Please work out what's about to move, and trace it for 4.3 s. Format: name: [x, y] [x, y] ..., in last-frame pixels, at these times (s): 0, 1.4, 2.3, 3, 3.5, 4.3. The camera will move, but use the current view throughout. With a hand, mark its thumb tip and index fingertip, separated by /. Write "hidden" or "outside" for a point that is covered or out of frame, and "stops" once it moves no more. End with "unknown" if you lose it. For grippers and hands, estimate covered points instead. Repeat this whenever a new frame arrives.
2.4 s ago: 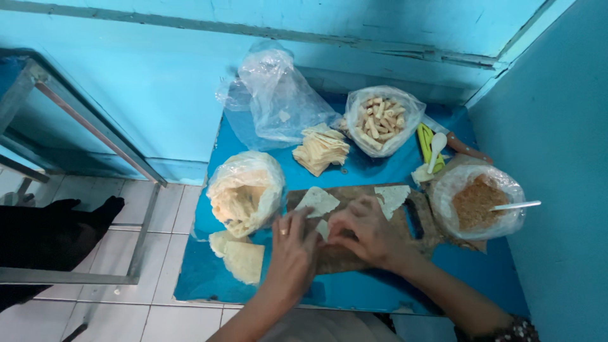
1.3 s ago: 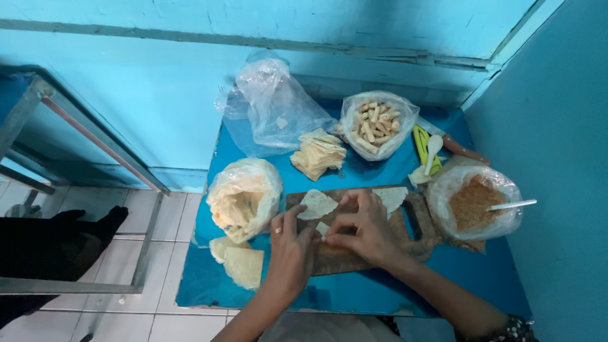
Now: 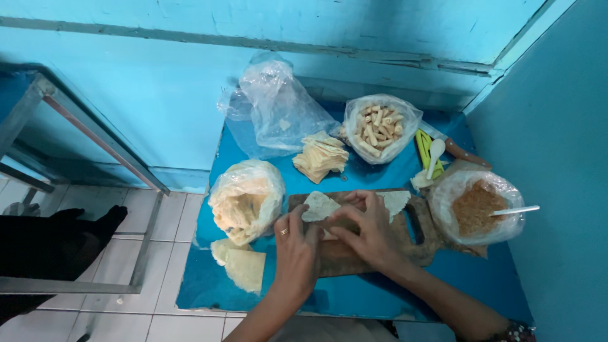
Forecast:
small spring roll wrapper: [320, 206] [319, 199] [320, 207] [327, 254] [327, 231] [328, 244]
left hand: [319, 240]/[319, 231] [314, 220]/[311, 213] [307, 214]/[304, 213] [314, 276]/[320, 250] [309, 243]/[313, 227] [312, 265]/[318, 237]
right hand: [331, 235]/[333, 219] [429, 140]/[449, 97] [449, 212]/[443, 194] [447, 212]/[469, 180] [426, 206]/[430, 178] [342, 234]/[348, 201]

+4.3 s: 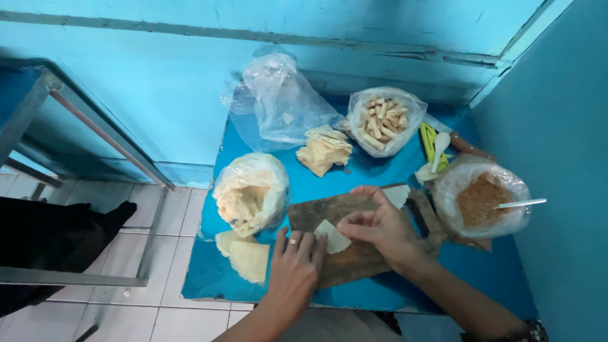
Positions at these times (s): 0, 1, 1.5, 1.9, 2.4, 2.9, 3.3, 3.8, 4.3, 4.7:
left hand: [315, 258]/[322, 231] [308, 246]/[301, 240] [311, 242]/[307, 240] [320, 245]/[316, 236] [312, 246]/[306, 228] [317, 249]/[321, 227] [321, 252]/[326, 235] [325, 254]/[327, 236] [318, 254]/[322, 235] [316, 259]/[325, 237]
right hand: [345, 228]/[351, 195] [342, 246]/[330, 224] [350, 234]/[344, 205] [348, 235]/[345, 201] [345, 237]/[343, 204] [344, 237]/[345, 208] [351, 240]/[347, 209] [347, 239]/[345, 211] [342, 243]/[338, 219] [341, 248]/[342, 218]

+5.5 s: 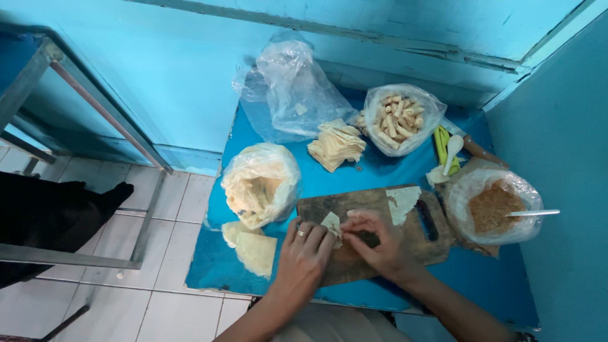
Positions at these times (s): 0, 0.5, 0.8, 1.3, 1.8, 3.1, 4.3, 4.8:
small spring roll wrapper: [333, 228] [331, 228] [330, 223] [327, 215] [327, 208] [325, 203] [327, 215] [333, 236]
left hand: [327, 249]/[332, 232] [318, 253]/[323, 233] [325, 243]/[323, 233] [320, 232]/[322, 222] [320, 215]/[320, 208] [318, 207]/[323, 191] [334, 233]/[336, 214] [330, 245]/[334, 232]
right hand: [348, 238]/[352, 213] [342, 243]/[345, 209] [336, 236]/[337, 205] [335, 225]/[331, 207] [331, 217]/[337, 191] [334, 207]/[331, 191] [337, 220]/[323, 184] [352, 221]/[347, 179]

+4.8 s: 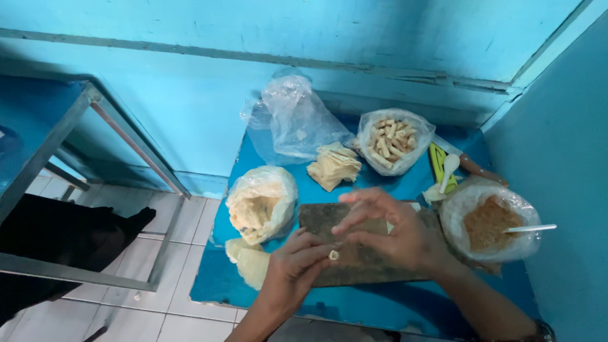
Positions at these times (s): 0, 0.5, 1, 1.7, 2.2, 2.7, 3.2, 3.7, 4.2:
wooden cutting board: [369, 244] [369, 244] [369, 244] [369, 244] [369, 244] [369, 244] [369, 244] [369, 244] [370, 225]
small spring roll wrapper: [333, 255] [339, 263] [338, 269] [315, 233] [315, 236] [320, 239] [322, 230] hidden hidden
left hand: [331, 263]/[334, 250] [334, 273]/[331, 264] [329, 276]/[329, 268] [312, 238]/[317, 222] [307, 238]/[310, 224] [314, 245]/[309, 235] [316, 240]/[312, 230] [342, 280]/[332, 244] [332, 259]/[334, 233]
right hand: [350, 239]/[344, 198] [341, 246]/[326, 214] [346, 257]/[327, 226] [341, 240]/[338, 197] [338, 241]/[335, 204] [337, 239]/[334, 206] [345, 224]/[342, 182] [396, 145]/[413, 109] [429, 179]/[431, 150]

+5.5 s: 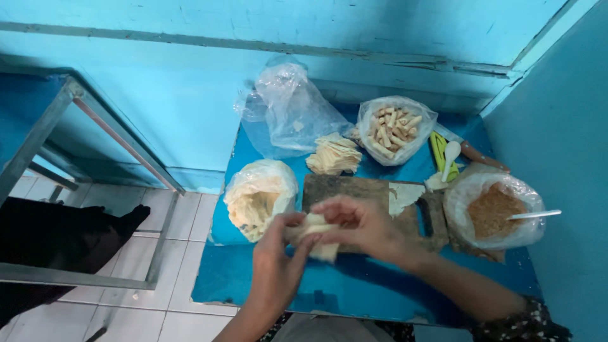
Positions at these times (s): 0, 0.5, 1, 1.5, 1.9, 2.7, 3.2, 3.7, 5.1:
thin stack of pale wrapper sheets: [319, 237] [403, 186] [372, 195] [353, 209] [336, 222] [371, 272] [409, 257] [335, 217] [332, 204]
torn wrapper scrap: [404, 197] [404, 197] [389, 215] hidden hidden hidden hidden hidden hidden
left hand: [312, 238]/[299, 219] [286, 258]/[279, 240] [405, 305]/[409, 281] [384, 236]/[390, 202] [289, 222]/[299, 195] [219, 227]/[212, 211] [291, 233]/[286, 206] [305, 216]/[324, 212] [333, 223]/[337, 212]
right hand: [325, 242]/[315, 208] [410, 178]/[406, 170] [389, 197]/[388, 186] [364, 222]/[362, 211] [346, 217]/[346, 208] [377, 279]/[379, 272] [420, 254]/[413, 242] [354, 202]/[350, 181] [352, 208]/[344, 193]

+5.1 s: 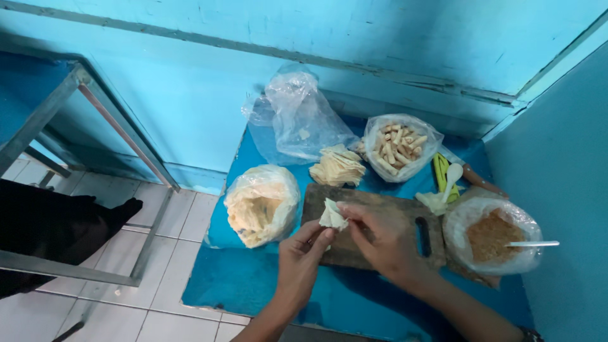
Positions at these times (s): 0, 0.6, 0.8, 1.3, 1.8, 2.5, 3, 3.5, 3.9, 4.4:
thin stack of pale wrapper sheets: [333, 216] [327, 222] [329, 219] [304, 228] [299, 234] [307, 240] [296, 240] [281, 239] [269, 243] [276, 247]
single pale wrapper piece: hidden hidden hidden [371, 203] [379, 210] [332, 207] [322, 210] [310, 229] [314, 240] [349, 220]
left hand: [329, 234]/[335, 224] [321, 235]/[329, 226] [327, 241]/[329, 227] [287, 232]/[299, 230] [281, 241]/[289, 237] [288, 244]/[296, 242] [277, 248]/[285, 243] [261, 250]/[269, 243] [249, 254]/[258, 246] [257, 258]/[264, 251]
right hand: [351, 221]/[345, 205] [345, 235]/[340, 222] [341, 237]/[341, 229] [390, 185]/[386, 187] [378, 196]/[379, 196] [338, 216]/[339, 204] [335, 225]/[327, 205] [333, 224]/[333, 217] [324, 238]/[320, 230] [347, 210]/[342, 204]

